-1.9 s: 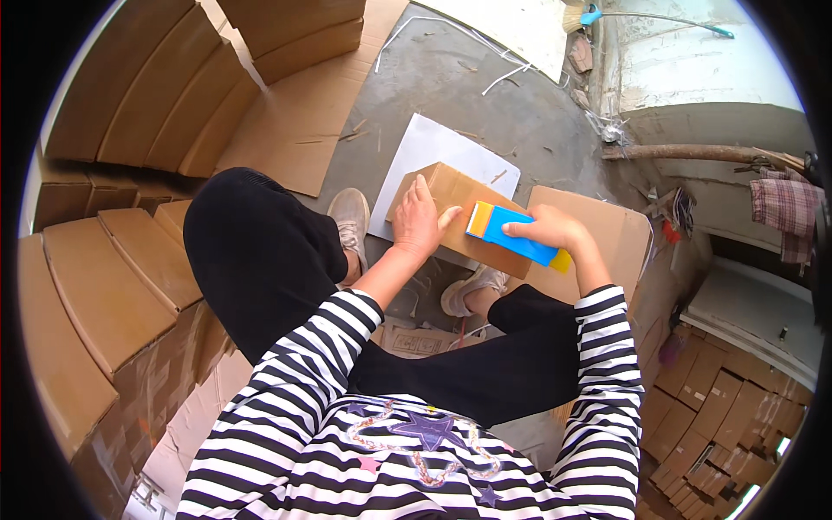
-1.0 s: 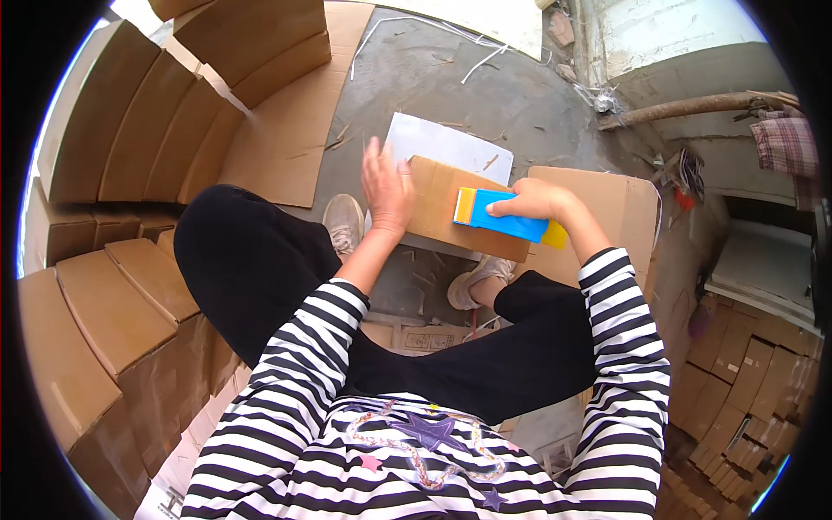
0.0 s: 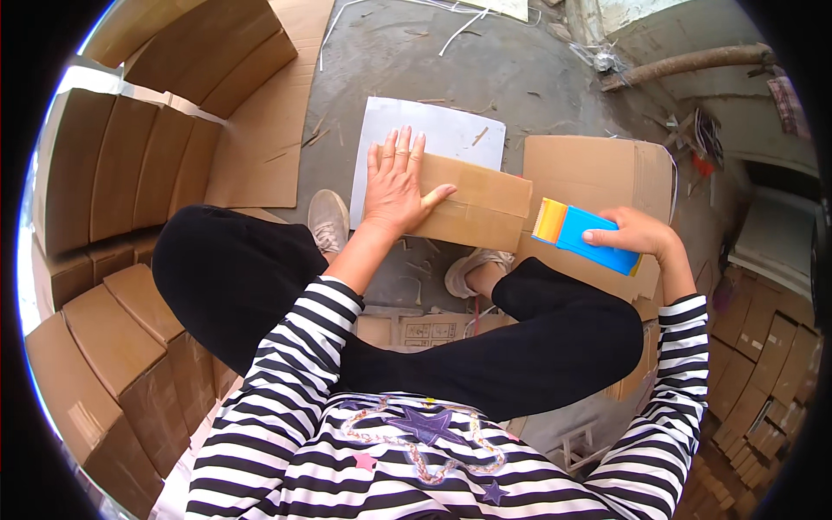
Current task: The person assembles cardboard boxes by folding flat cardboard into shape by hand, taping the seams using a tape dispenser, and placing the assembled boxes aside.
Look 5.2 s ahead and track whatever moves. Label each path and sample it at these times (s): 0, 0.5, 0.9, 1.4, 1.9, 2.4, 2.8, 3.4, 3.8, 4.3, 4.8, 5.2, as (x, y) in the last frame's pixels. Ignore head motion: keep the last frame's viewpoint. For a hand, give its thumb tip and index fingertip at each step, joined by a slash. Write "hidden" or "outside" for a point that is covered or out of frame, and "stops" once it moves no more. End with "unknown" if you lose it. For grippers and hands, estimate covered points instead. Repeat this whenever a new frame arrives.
blue and orange tape dispenser: (585, 237) (571, 230) (565, 235) (583, 242) (576, 240) (531, 225) (659, 222) (654, 247) stops
brown cardboard box: (452, 203) (453, 201) (447, 199) (452, 199) (458, 199) (463, 198) (454, 195) (456, 190) (444, 195) (441, 215) (456, 173) (319, 87)
left hand: (451, 186)/(418, 134) (456, 190)/(433, 139) (504, 202)/(502, 162) unknown
right hand: (584, 236)/(594, 231) (559, 229)/(574, 226) (558, 235)/(565, 232) (581, 248)/(583, 243) (562, 240)/(576, 243) (515, 221)/(526, 211) (646, 219)/(654, 236) (420, 150)/(439, 124) (534, 173)/(536, 166) (523, 185)/(506, 179) (549, 149)/(530, 143) (405, 79)/(408, 66)

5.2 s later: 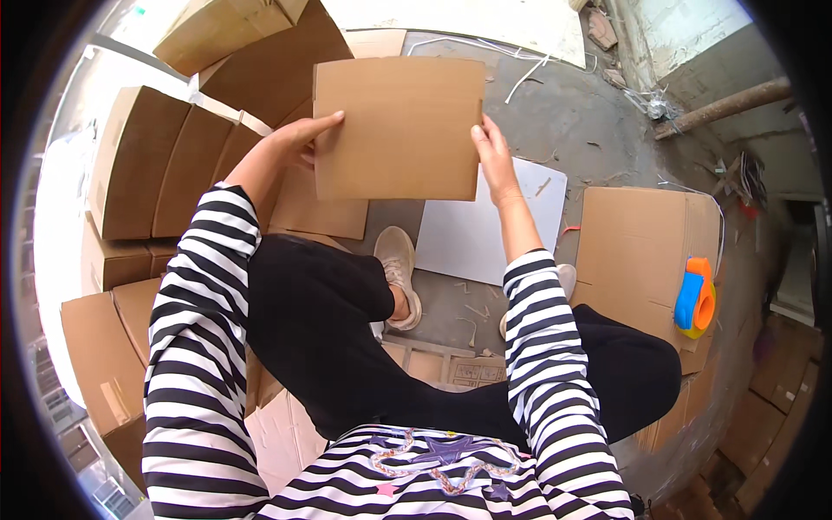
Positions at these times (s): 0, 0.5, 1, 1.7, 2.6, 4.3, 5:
brown cardboard box: (398, 129) (343, 175) (333, 176) stops
brown cardboard box: (628, 263) (628, 263) (628, 263) (622, 239) (540, 194) (510, 225) (514, 217)
left hand: (344, 113)/(341, 131) (321, 193)/(296, 170) (337, 123)/(346, 126) (515, 254)/(529, 247) (524, 196)/(494, 216) (465, 164)/(454, 148) (462, 215)/(442, 168)
right hand: (478, 129)/(481, 116) (416, 143)/(426, 132) (717, 357)/(715, 342) (634, 302)/(646, 302) (595, 225)/(603, 213) (558, 231)/(577, 221) (571, 209)/(587, 220)

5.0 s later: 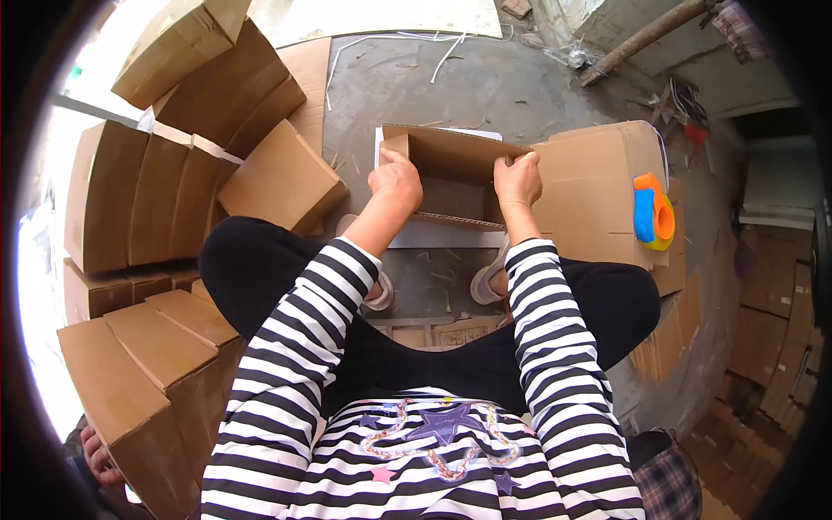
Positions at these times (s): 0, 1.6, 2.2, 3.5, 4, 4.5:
brown cardboard box: (454, 177) (461, 186) (456, 192) (461, 196) stops
left hand: (405, 184)/(378, 146) (435, 194)/(431, 165) (428, 227)/(414, 241) (469, 191)/(466, 159) stops
right hand: (504, 156)/(522, 162) (517, 171)/(534, 165) (466, 117)/(466, 111) (481, 135)/(492, 135) (478, 137)/(495, 135) (633, 213)/(653, 219)

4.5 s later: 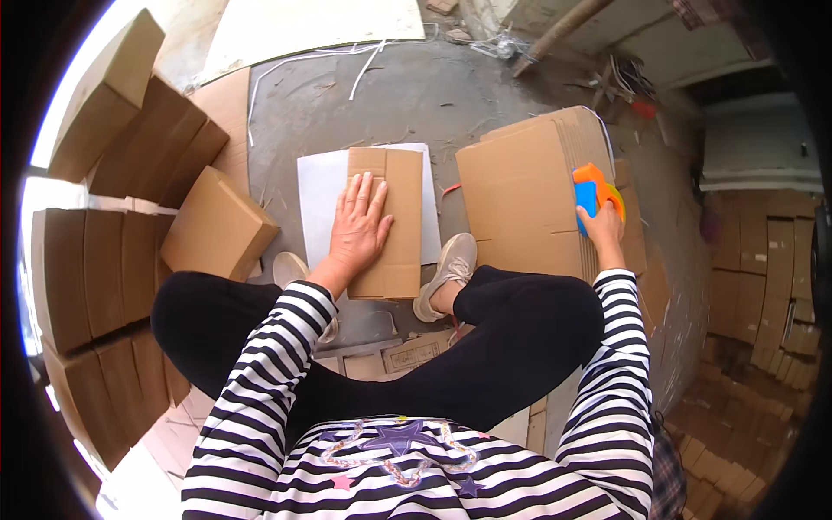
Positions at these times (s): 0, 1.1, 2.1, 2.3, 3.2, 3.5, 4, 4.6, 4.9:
blue and orange tape dispenser: (595, 199) (378, 163) (370, 169) (384, 170) (402, 173) (397, 171) (403, 174) (459, 184) (462, 182)
brown cardboard box: (385, 224) (358, 232) (340, 233) (340, 233) (350, 227) (355, 225) (349, 228) (360, 220) (366, 210)
left hand: (389, 217)/(383, 184) (386, 216)/(380, 210) (343, 155)/(350, 166) (328, 168)/(337, 176) (372, 168)/(369, 161) (373, 186)/(361, 187) (395, 214)/(351, 188) (387, 219)/(361, 186) (395, 212)/(384, 175)
right hand: (579, 207)/(602, 209) (402, 158)/(405, 159) (397, 157)/(411, 163) (411, 160)/(424, 166) (418, 163)/(436, 167) (409, 162)/(432, 167) (412, 165)/(432, 179) (466, 179)/(481, 186) (458, 180)/(477, 188)

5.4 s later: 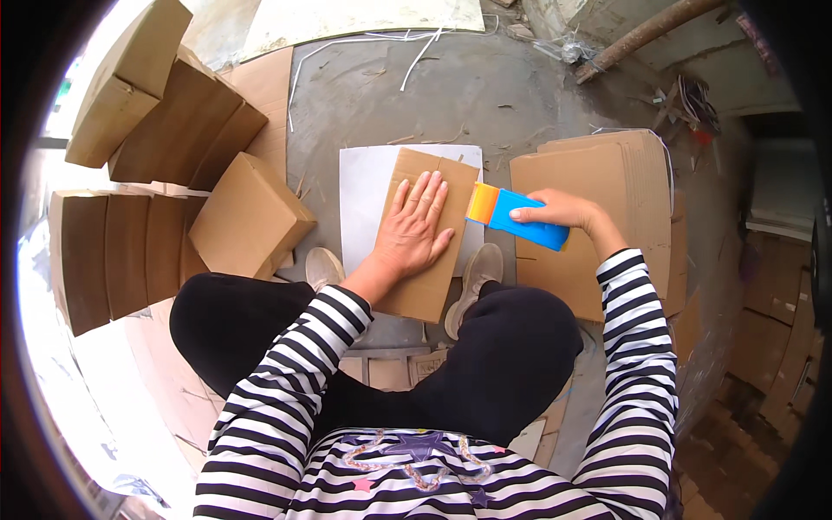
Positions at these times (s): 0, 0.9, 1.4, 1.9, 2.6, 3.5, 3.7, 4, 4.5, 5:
blue and orange tape dispenser: (517, 216) (504, 215) (472, 210) (500, 158) (505, 166) (484, 305) (478, 289) (480, 276) (481, 272) (488, 270)
brown cardboard box: (418, 232) (428, 235) (427, 232) (431, 219) (423, 236) (420, 234) (420, 234) (420, 234) (435, 230) (423, 239)
right hand: (514, 219)/(521, 215) (488, 212)/(506, 207) (471, 202)/(481, 191) (475, 157)/(500, 173) (496, 169)/(507, 177) (489, 327)/(507, 296) (475, 297)/(504, 276) (470, 280)/(501, 266) (463, 274)/(500, 266) (472, 270)/(505, 263)

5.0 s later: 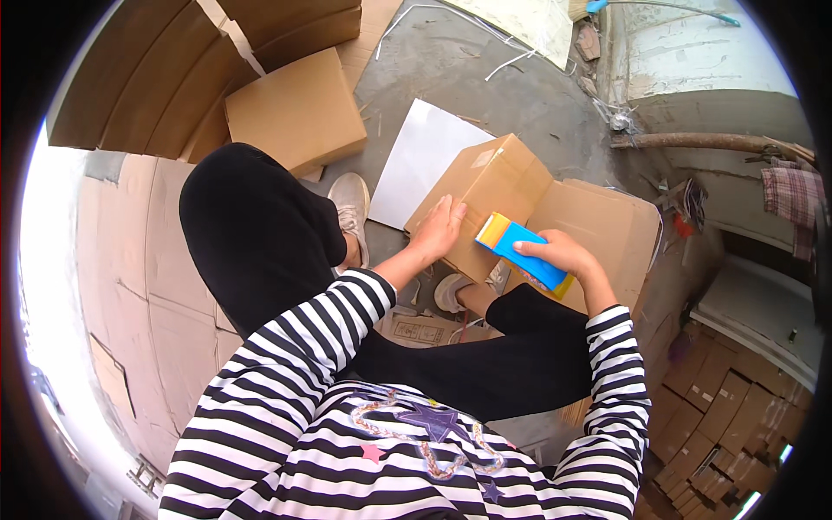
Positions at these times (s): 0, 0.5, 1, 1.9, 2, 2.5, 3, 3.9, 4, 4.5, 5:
blue and orange tape dispenser: (523, 253) (520, 250) (530, 265) (541, 288) (546, 296) (483, 253) (486, 245) (527, 170) (554, 163) (543, 252) (575, 180)
brown cardboard box: (478, 207) (488, 204) (494, 205) (498, 205) (497, 206) (494, 204) (491, 202) (455, 195) (466, 200) (477, 213) (481, 210)
left hand: (463, 208)/(448, 199) (478, 208)/(480, 176) (468, 207)/(474, 177) (486, 213)/(496, 179) (485, 212)/(496, 178) unknown
right hand: (519, 247)/(531, 254) (516, 244)/(524, 251) (527, 264)/(533, 263) (545, 293)/(543, 287) (545, 296)/(548, 294) (477, 244)/(484, 243) (483, 239)/(490, 244) (512, 171)/(525, 184) (544, 166)/(552, 176) (533, 244)/(531, 264) (559, 182)/(579, 191)

